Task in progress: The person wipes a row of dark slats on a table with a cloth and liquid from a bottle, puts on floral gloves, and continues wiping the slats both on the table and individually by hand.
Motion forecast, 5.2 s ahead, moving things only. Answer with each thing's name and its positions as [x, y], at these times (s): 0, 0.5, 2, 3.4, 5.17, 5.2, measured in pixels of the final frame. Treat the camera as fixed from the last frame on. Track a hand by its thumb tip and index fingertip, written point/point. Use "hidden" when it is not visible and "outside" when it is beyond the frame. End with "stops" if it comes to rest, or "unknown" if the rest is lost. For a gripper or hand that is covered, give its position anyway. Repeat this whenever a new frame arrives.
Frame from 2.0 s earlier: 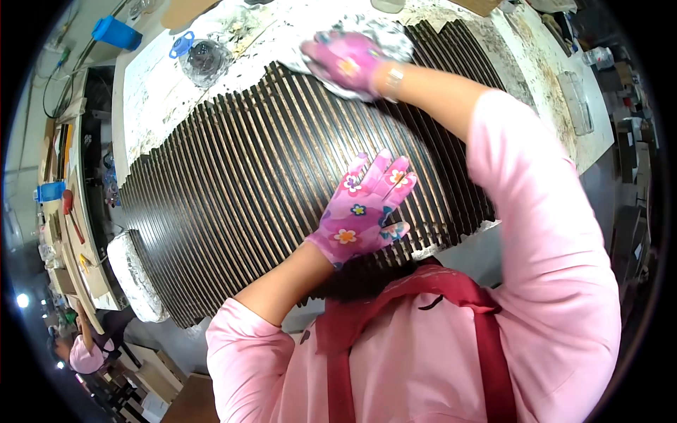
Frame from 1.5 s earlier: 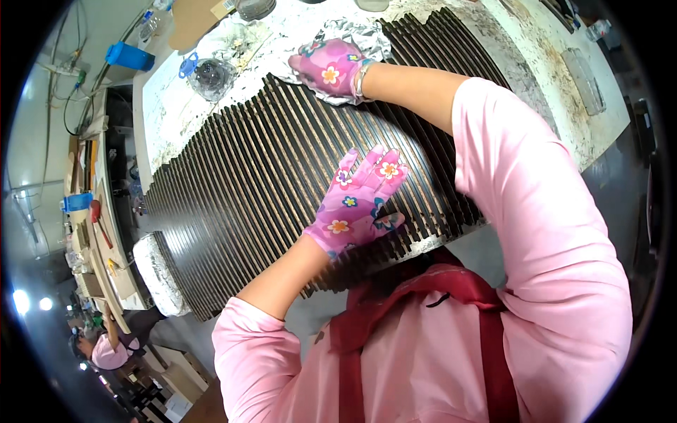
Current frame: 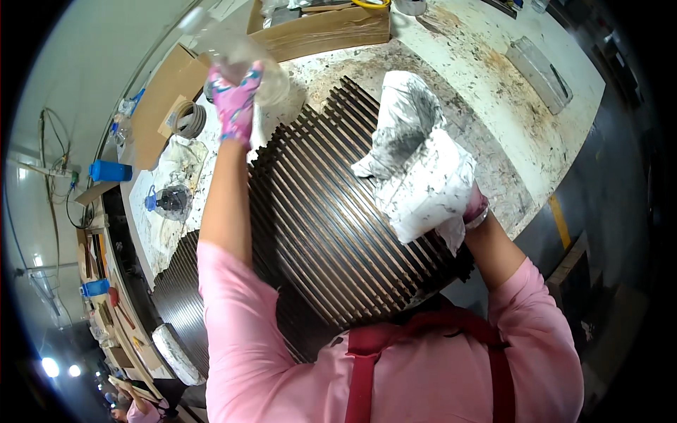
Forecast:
stained white cloth: [418, 164] [343, 224] [325, 241] [283, 256] [340, 328] [343, 321]
clear plastic bottle with white cap: [241, 58] [305, 235] [209, 279] [195, 179] stops
left hand: [258, 63]/[228, 56] [284, 264]/[274, 216] [198, 278]/[222, 248] [234, 188]/[233, 171] [225, 176]/[223, 171] [223, 176]/[222, 170]
right hand: [440, 145]/[419, 142] [367, 204]/[338, 197] [354, 204]/[325, 211] [294, 278]/[286, 246] [334, 322]/[327, 311] [346, 321]/[335, 311]

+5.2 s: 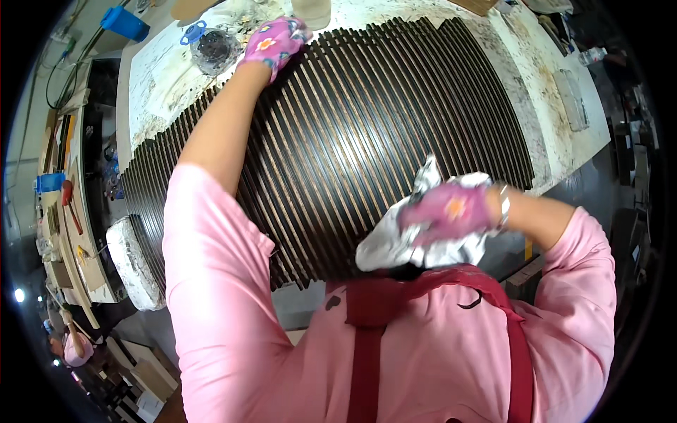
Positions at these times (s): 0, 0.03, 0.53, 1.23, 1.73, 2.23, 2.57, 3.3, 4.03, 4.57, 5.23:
stained white cloth: [418, 227] [425, 218] [309, 58] [319, 68] [307, 58] [356, 97] [380, 155] [349, 154] [319, 110] [334, 97] [306, 74]
left hand: [312, 36]/[300, 36] [317, 33]/[307, 32] [414, 198]/[420, 155] [415, 198]/[419, 155] [413, 197]/[415, 152] [361, 229]/[356, 181] [350, 228]/[347, 183] [354, 228]/[347, 186] [362, 225]/[354, 177] stops
right hand: [413, 219]/[404, 206] [431, 217]/[416, 206] [283, 63]/[300, 74] [278, 61]/[308, 88] [269, 46]/[293, 60] [346, 103]/[337, 89] [358, 165]/[350, 151] [332, 165]/[327, 147] [301, 108]/[299, 100] [297, 88]/[305, 89] [274, 71]/[295, 76]

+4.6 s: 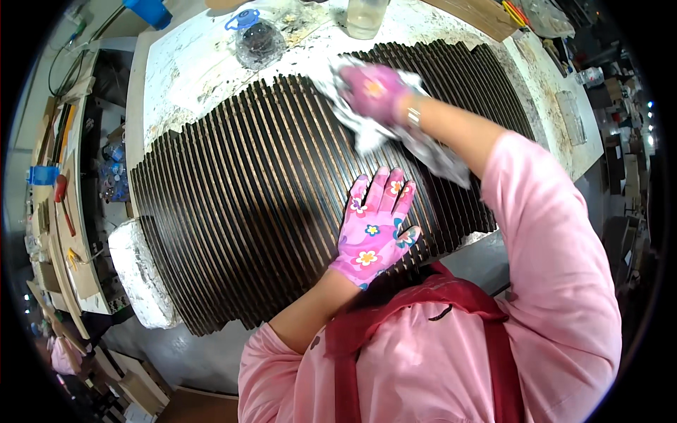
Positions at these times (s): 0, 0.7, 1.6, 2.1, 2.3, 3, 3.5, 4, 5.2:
stained white cloth: [381, 106] [355, 82] [377, 139] [360, 106] [349, 80] [427, 166] [359, 120] [422, 103] [508, 122]
left hand: [414, 232]/[410, 185] [416, 231]/[407, 184] [411, 230]/[401, 189] [414, 231]/[407, 184] [416, 231]/[409, 185] [417, 228]/[408, 184] [408, 229]/[403, 184] [324, 209]/[315, 170] [342, 15]/outside
right hand: [346, 94]/[352, 96] [325, 74]/[342, 82] [365, 164]/[367, 159] [339, 113]/[345, 111] [310, 65]/[331, 86] [401, 154]/[385, 140] [334, 126]/[339, 126] [415, 98]/[410, 84] [543, 138]/[522, 115]

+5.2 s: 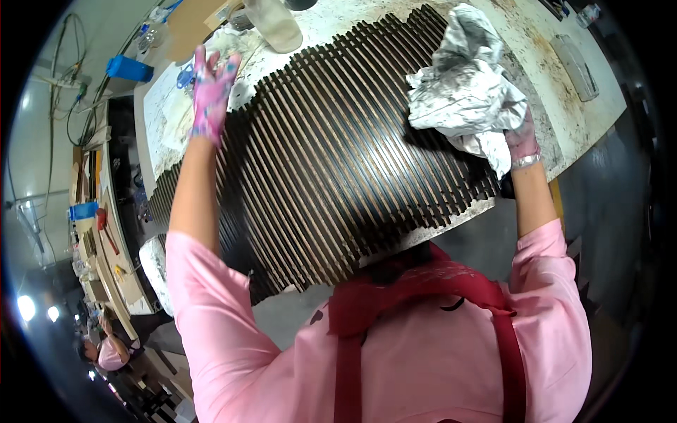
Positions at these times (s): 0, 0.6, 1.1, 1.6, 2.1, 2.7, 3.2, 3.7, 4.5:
stained white cloth: [468, 90] [485, 136] [378, 155] [390, 154] [392, 152] [384, 153] [398, 154] [441, 142] [477, 41]
clear plastic bottle with white cap: [272, 21] [282, 13] [214, 124] [342, 154] [313, 172] [285, 162] [300, 176] [304, 148] [222, 155]
left hand: [235, 55]/[199, 50] [285, 0]/outside [223, 131]/[174, 84] [335, 192]/[318, 120] [272, 201]/[286, 143] [210, 196]/[266, 118] [219, 209]/[272, 140] [303, 191]/[272, 137] [474, 174]/[476, 149]
right hand: [518, 101]/[488, 77] [519, 141]/[502, 126] [403, 131]/[384, 124] [405, 127]/[392, 115] [411, 153]/[398, 133] [415, 144]/[401, 139] [416, 141]/[406, 139] [484, 122]/[466, 112] [477, 29]/[468, 22]

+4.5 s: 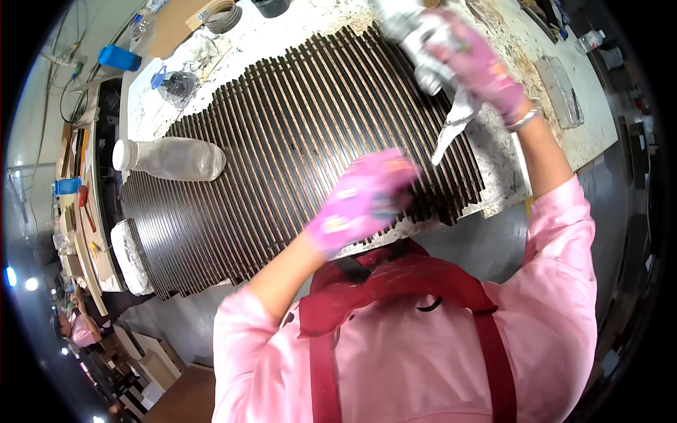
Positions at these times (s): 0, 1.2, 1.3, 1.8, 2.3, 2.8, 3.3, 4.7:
stained white cloth: [428, 58] [374, 87] [381, 107] [387, 73] [375, 65] [361, 67] [322, 157] [321, 124]
clear plastic bottle with white cap: [175, 159] [175, 159] [175, 159] [175, 159] [175, 159] [175, 159] [175, 159] [159, 150]
left hand: [404, 197]/[412, 171] [445, 191]/[452, 147] [444, 195]/[448, 156] [449, 194]/[457, 151] [448, 190]/[457, 146] [445, 214]/[452, 168] [354, 240]/[351, 207] [189, 156]/[148, 134]
right hand: [428, 44]/[423, 37] [356, 99]/[365, 98] [368, 116]/[369, 106] [372, 90]/[379, 84] [346, 77]/[357, 67] [333, 70]/[338, 63] [310, 160]/[298, 152] [308, 132]/[311, 109]

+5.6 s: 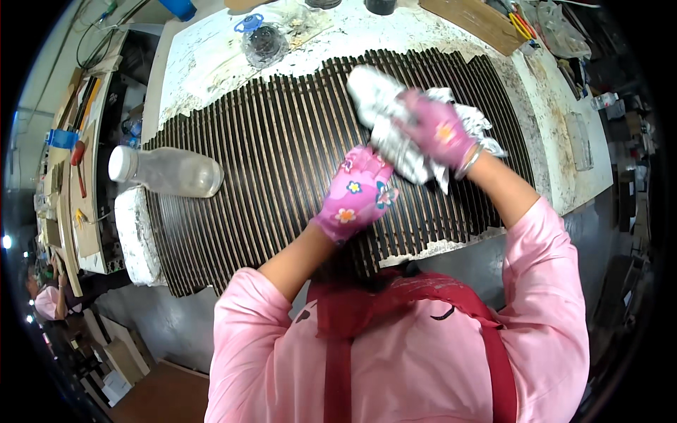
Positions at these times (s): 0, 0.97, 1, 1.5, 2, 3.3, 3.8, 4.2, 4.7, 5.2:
stained white cloth: [413, 125] [383, 90] [383, 82] [385, 85] [392, 95] [405, 162] [386, 200] [389, 194] [382, 200] [403, 116]
clear plastic bottle with white cap: [171, 171] [171, 171] [171, 171] [171, 171] [171, 171] [175, 158] [333, 199] [298, 183] [321, 201] [151, 193]
left hand: [391, 191]/[388, 161] [400, 197]/[398, 167] [401, 197]/[401, 165] [402, 196]/[401, 160] unknown
right hand: [392, 122]/[399, 111] [366, 82]/[378, 105] [359, 58]/[373, 93] [359, 67]/[376, 80] [365, 75]/[379, 94] [437, 140]/[409, 138] [407, 178]/[384, 167] [419, 176]/[398, 171] [405, 178]/[377, 172] [429, 77]/[402, 74]

